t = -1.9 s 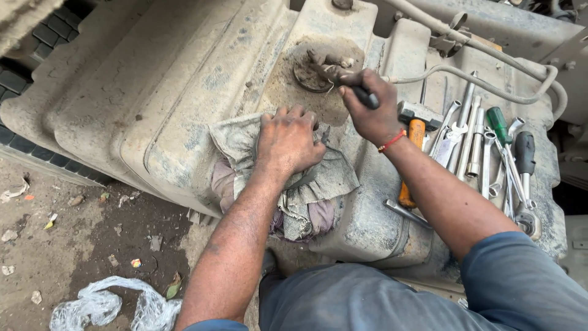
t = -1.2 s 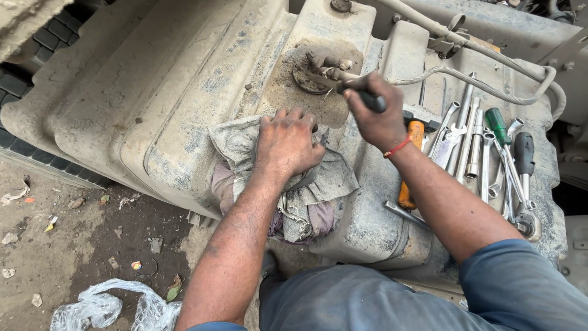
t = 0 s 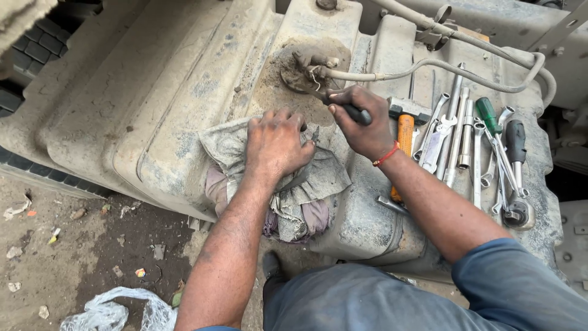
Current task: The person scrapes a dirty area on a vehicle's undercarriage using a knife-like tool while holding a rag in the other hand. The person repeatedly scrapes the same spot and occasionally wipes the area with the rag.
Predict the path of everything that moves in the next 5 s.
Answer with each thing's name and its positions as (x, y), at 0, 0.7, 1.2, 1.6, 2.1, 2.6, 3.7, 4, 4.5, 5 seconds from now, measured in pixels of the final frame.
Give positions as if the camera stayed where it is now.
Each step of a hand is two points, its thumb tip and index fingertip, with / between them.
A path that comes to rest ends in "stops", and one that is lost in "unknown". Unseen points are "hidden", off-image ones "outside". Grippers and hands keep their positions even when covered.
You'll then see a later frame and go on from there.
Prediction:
black-handled knife: (331, 97) (336, 98) (342, 99) (338, 94) (337, 93) (334, 93) (334, 86) (334, 87) (332, 84) (323, 87)
right hand: (333, 106)/(336, 102) (336, 108)/(340, 108) (342, 100)/(347, 102) (338, 103)/(343, 102) (336, 101)/(343, 101) (335, 101)/(342, 102) (336, 91)/(342, 91) (332, 94)/(341, 94) (332, 86)/(341, 91) (320, 96)/(324, 92)

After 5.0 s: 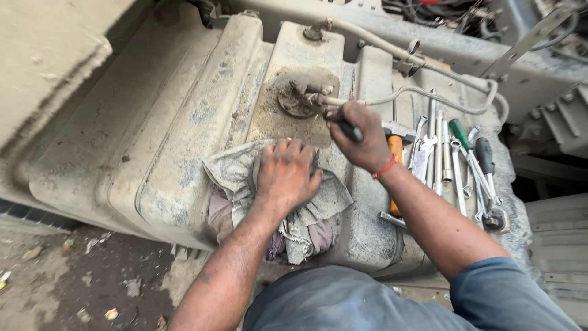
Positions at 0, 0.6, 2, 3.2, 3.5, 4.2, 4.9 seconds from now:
black-handled knife: (333, 116) (325, 123) (323, 123) (344, 121) (345, 120) (359, 128) (355, 129)
left hand: (318, 175)/(302, 158) (320, 173)/(309, 166) (309, 155)/(297, 148) (319, 155)/(303, 151) stops
right hand: (330, 124)/(334, 121) (321, 124)/(326, 121) (323, 129)/(327, 125) (340, 130)/(347, 130) (339, 128)/(347, 130) (363, 136)/(366, 131) (358, 136)/(364, 133)

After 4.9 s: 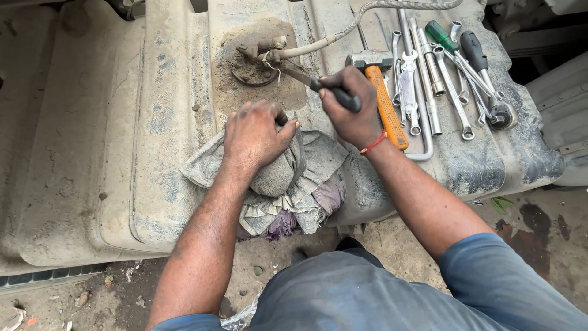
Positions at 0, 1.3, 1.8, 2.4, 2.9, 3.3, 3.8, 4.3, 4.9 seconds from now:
black-handled knife: (317, 85) (299, 84) (315, 72) (316, 64) (333, 65) (328, 51) (325, 55) (327, 67) (327, 64)
left hand: (296, 128)/(276, 130) (293, 126)/(275, 128) (295, 127)/(276, 133) (294, 128)/(276, 122) (295, 128)/(280, 128) (284, 129)/(274, 133) (277, 131)/(260, 133) (272, 129)/(256, 133) (271, 129)/(255, 133)
right hand: (323, 91)/(328, 86) (310, 83)/(318, 81) (323, 68)/(326, 68) (328, 57)/(332, 56) (347, 50)/(350, 55) (337, 30)/(333, 47) (338, 45)/(320, 49) (337, 60)/(326, 69) (341, 57)/(328, 66)

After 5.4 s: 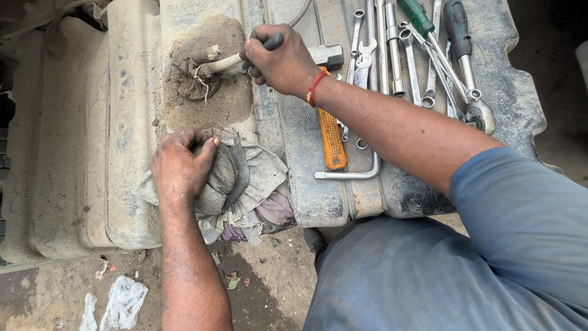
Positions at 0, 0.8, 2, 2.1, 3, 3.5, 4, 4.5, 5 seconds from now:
black-handled knife: (248, 61) (255, 80) (249, 97) (244, 98) (241, 84) (244, 82) (240, 84) (233, 86) (233, 75)
right hand: (251, 42)/(251, 59) (264, 72)/(254, 77) (257, 96)/(248, 101) (253, 95)/(244, 99) (251, 87)/(253, 92) (251, 79)/(246, 81) (251, 85)/(247, 84) (244, 97)/(242, 94) (242, 68)/(236, 72)

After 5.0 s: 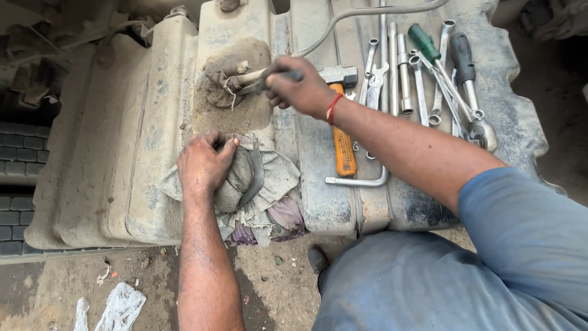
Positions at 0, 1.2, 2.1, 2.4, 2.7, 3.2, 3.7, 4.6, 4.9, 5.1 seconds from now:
black-handled knife: (263, 85) (265, 108) (292, 142) (286, 145) (288, 111) (307, 43) (271, 19) (279, 55) (284, 40) (289, 35)
right hand: (271, 79)/(265, 83) (277, 129)/(277, 126) (286, 139)/(279, 132) (284, 145)/(280, 141) (290, 135)/(282, 116) (325, 56)/(323, 40) (269, 14)/(289, 19) (277, 49)/(299, 48) (283, 35)/(303, 34) (289, 32)/(309, 31)

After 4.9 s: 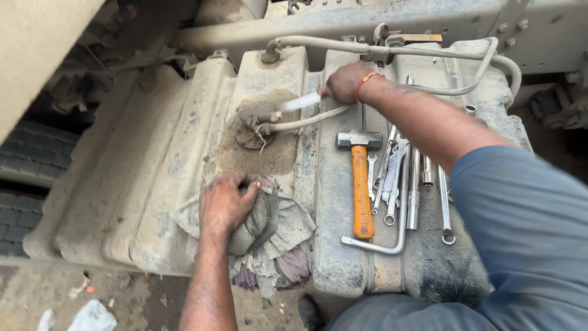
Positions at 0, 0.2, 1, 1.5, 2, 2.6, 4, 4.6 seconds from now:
black-handled knife: (319, 96) (324, 92) (319, 96) (305, 89) (254, 87) (225, 121) (186, 134) hidden
left hand: (257, 185)/(251, 188) (257, 184)/(250, 191) (259, 183)/(252, 188) (262, 182)/(256, 187) (262, 186)/(255, 186) (266, 191)/(258, 182) (267, 195)/(263, 178) (270, 197)/(265, 185)
right hand: (320, 92)/(336, 94) (325, 90)/(342, 92) (337, 99)/(326, 93) (324, 76)/(309, 72) (245, 71)/(245, 76) (220, 90)/(235, 113) (162, 95)/(190, 113) (168, 67)/(186, 85)

